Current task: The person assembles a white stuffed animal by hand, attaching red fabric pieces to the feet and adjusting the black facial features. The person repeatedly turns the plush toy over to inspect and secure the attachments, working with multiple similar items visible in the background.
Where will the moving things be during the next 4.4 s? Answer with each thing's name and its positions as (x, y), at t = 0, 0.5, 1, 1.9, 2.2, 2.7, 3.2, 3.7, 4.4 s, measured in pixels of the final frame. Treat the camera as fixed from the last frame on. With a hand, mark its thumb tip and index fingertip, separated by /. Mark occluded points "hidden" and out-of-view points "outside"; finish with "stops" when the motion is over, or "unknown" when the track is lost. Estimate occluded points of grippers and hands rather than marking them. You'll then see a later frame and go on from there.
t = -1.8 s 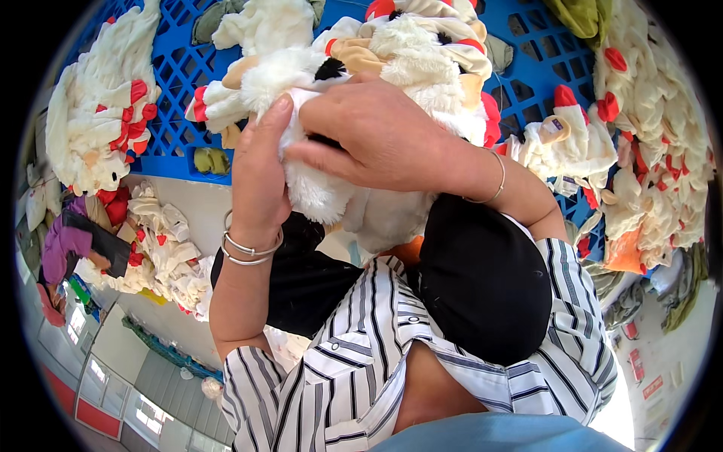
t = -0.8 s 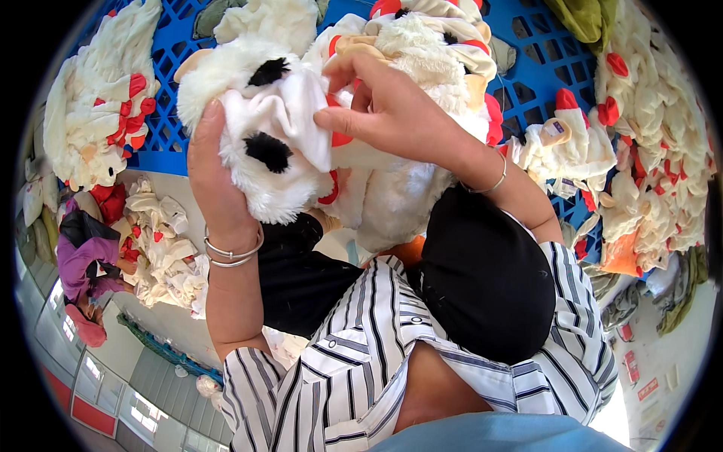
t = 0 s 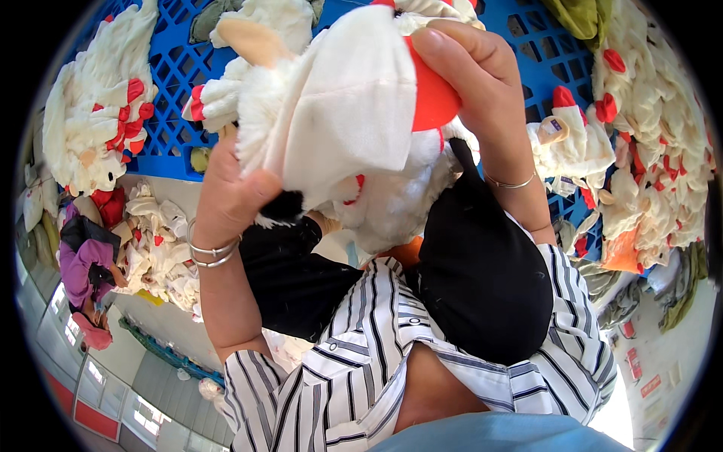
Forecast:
white plush lamb skin with red feet: (333, 119) (290, 128) (289, 114) (301, 101) (263, 101) (299, 63) (301, 64) (297, 91) (303, 89)
left hand: (283, 170)/(290, 125) (182, 179)/(190, 145) (177, 114)/(186, 77) (146, 146)/(150, 118) (125, 163)/(131, 135) (131, 154)/(132, 114) (158, 135)/(154, 122) (148, 136)/(153, 154) (347, 154)/(339, 130)
right hand: (439, 41)/(412, 57) (373, 120)/(334, 68) (331, 144)/(314, 124) (352, 167)/(353, 130) (375, 102)/(366, 82) (508, 26)/(506, 0) (473, 30)/(491, 24) (472, 30)/(484, 20) (354, 119)/(337, 95)

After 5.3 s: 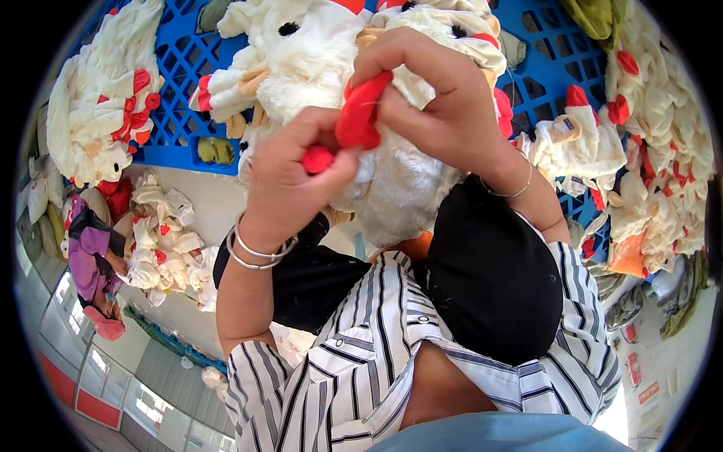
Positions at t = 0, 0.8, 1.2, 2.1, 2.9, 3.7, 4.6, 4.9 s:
white plush lamb skin with red feet: (311, 79) (315, 70) (316, 57) (312, 60) (317, 69) (372, 92) hidden hidden
white plush lamb skin with red feet: (235, 73) (235, 73) (235, 73) (235, 73) (235, 73) (235, 73) (235, 73) (279, 30)
left hand: (351, 151)/(346, 127) (245, 105)/(243, 77) (290, 124)/(284, 82) (298, 127)/(292, 99) (331, 144)/(331, 112) (233, 130)/(253, 94) (280, 92)/(261, 70) (292, 68)/(270, 65)
right hand: (384, 86)/(372, 80) (387, 108)/(367, 99) (338, 133)/(333, 93) (341, 124)/(343, 101) (373, 117)/(359, 109) (391, 70)/(390, 50) (366, 77)/(367, 69) (370, 76)/(372, 69)

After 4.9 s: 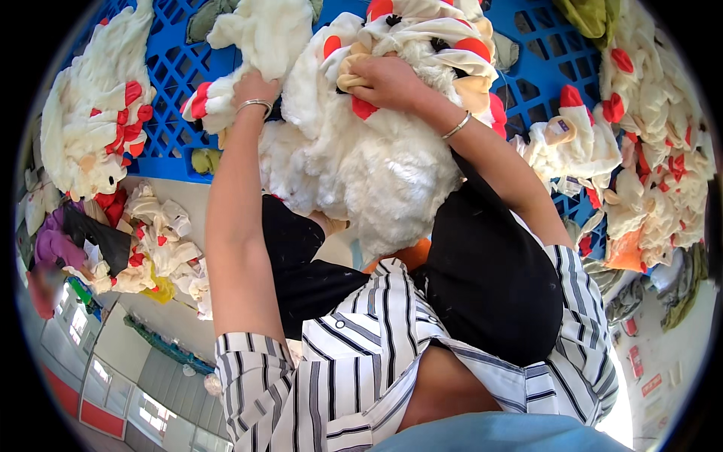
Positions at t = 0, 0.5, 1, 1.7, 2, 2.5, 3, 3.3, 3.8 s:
white plush lamb skin with red feet: (262, 45) (424, 114) (436, 152) (381, 199) (384, 178) (317, 207) (309, 211) (345, 194) (290, 180)
left hand: (279, 79)/(257, 77) (334, 184)/(324, 132) (335, 173)/(299, 198) (154, 133)/(196, 101) (325, 149)/(345, 135) (274, 118)/(278, 96) (284, 139)/(284, 102) (294, 167)/(294, 115) (108, 175)/(122, 174)
right hand: (357, 87)/(360, 79) (347, 74)/(345, 79) (359, 83)/(355, 85) (373, 79)/(364, 74) (364, 95)/(353, 87) (362, 148)/(331, 121) (345, 130)/(322, 88) (363, 89)/(337, 52) (449, 24)/(440, 63)

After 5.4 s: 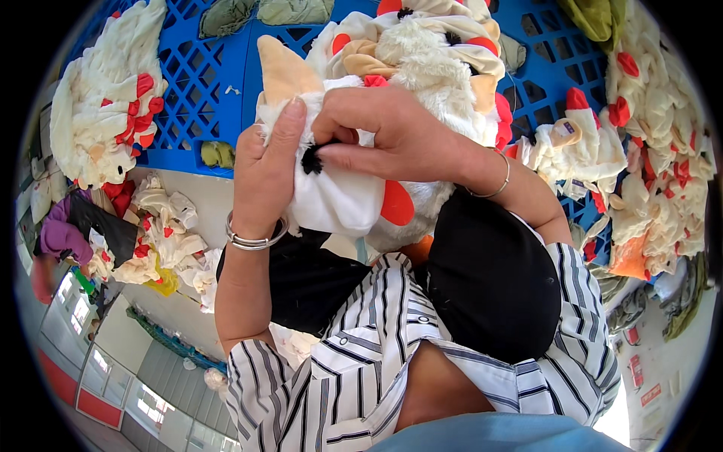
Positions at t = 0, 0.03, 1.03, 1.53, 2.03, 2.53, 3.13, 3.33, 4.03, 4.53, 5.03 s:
white plush lamb skin with red feet: (328, 164) (327, 164) (324, 166) (342, 140) (291, 132) (298, 124) (298, 124) (315, 115) (297, 132) (310, 127) (295, 130)
left hand: (296, 105)/(321, 117) (296, 104)/(321, 116) (320, 169)/(323, 139) (333, 170)/(336, 141) (238, 124)/(245, 101) (306, 130)/(297, 100) (278, 122)/(283, 100) (304, 128)/(316, 116) (258, 127)/(283, 108) (293, 120)/(322, 105) (235, 112)/(260, 89)
right hand: (335, 159)/(329, 140) (336, 159)/(330, 141) (352, 135)/(321, 100) (373, 91)/(355, 77) (351, 157)/(360, 160) (334, 143)/(336, 130) (336, 144)/(353, 148) (345, 172)/(360, 161) (352, 167)/(366, 161) (328, 180)/(338, 156) (357, 160)/(371, 161)

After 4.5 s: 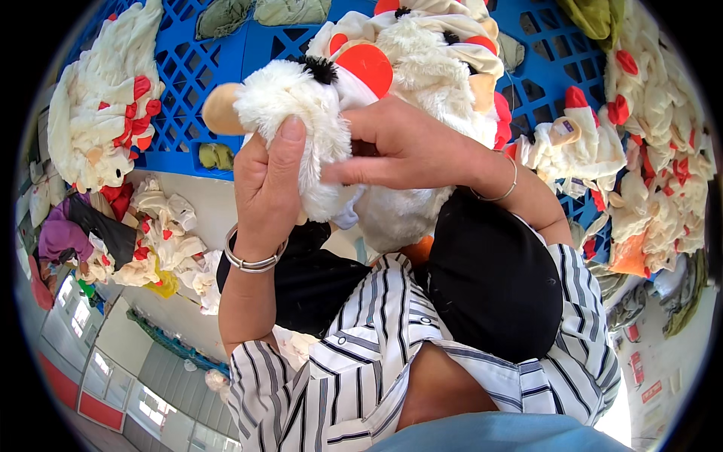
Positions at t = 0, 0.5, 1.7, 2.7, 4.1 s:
white plush lamb skin with red feet: (307, 130) (292, 133) (393, 119) hidden hidden
white plush lamb skin with red feet: (403, 203) (403, 203) (403, 203) (403, 203) (371, 163)
left hand: (290, 124)/(319, 108) (230, 116)/(256, 92) (316, 174)/(320, 142) (241, 118)/(261, 93) (340, 198)/(334, 143)
right hand: (326, 184)/(336, 159) (355, 163)/(369, 163) (549, 55)/(519, 29) unknown

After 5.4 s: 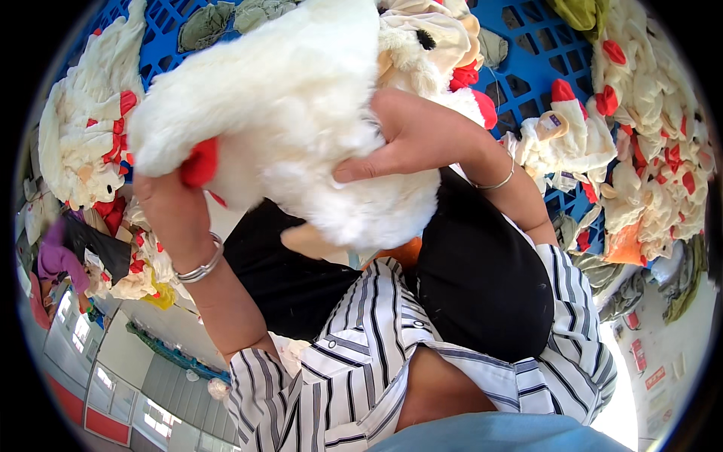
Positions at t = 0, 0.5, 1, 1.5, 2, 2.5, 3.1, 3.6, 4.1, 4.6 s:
white plush lamb skin with red feet: (311, 124) (296, 98) (345, 104) (362, 102) (316, 113) (227, 128) (319, 112) (301, 101) (297, 101) (277, 111)
left hand: (181, 144)/(172, 123) (105, 176)/(101, 149) (341, 175)/(310, 105) (320, 155)/(311, 144) (199, 158)/(206, 126) (133, 200)/(123, 181) (249, 189)/(267, 156) (231, 147)/(246, 126) (205, 140)/(220, 123) (181, 141)/(197, 117)
right hand: (352, 174)/(334, 135) (354, 89)/(337, 78) (392, 45)/(350, 51) (425, 32)/(371, 45) (436, 33)/(406, 53) (390, 48)/(392, 62) (367, 100)/(348, 35) (351, 131)/(338, 38) (367, 83)/(355, 62) (338, 143)/(316, 82)

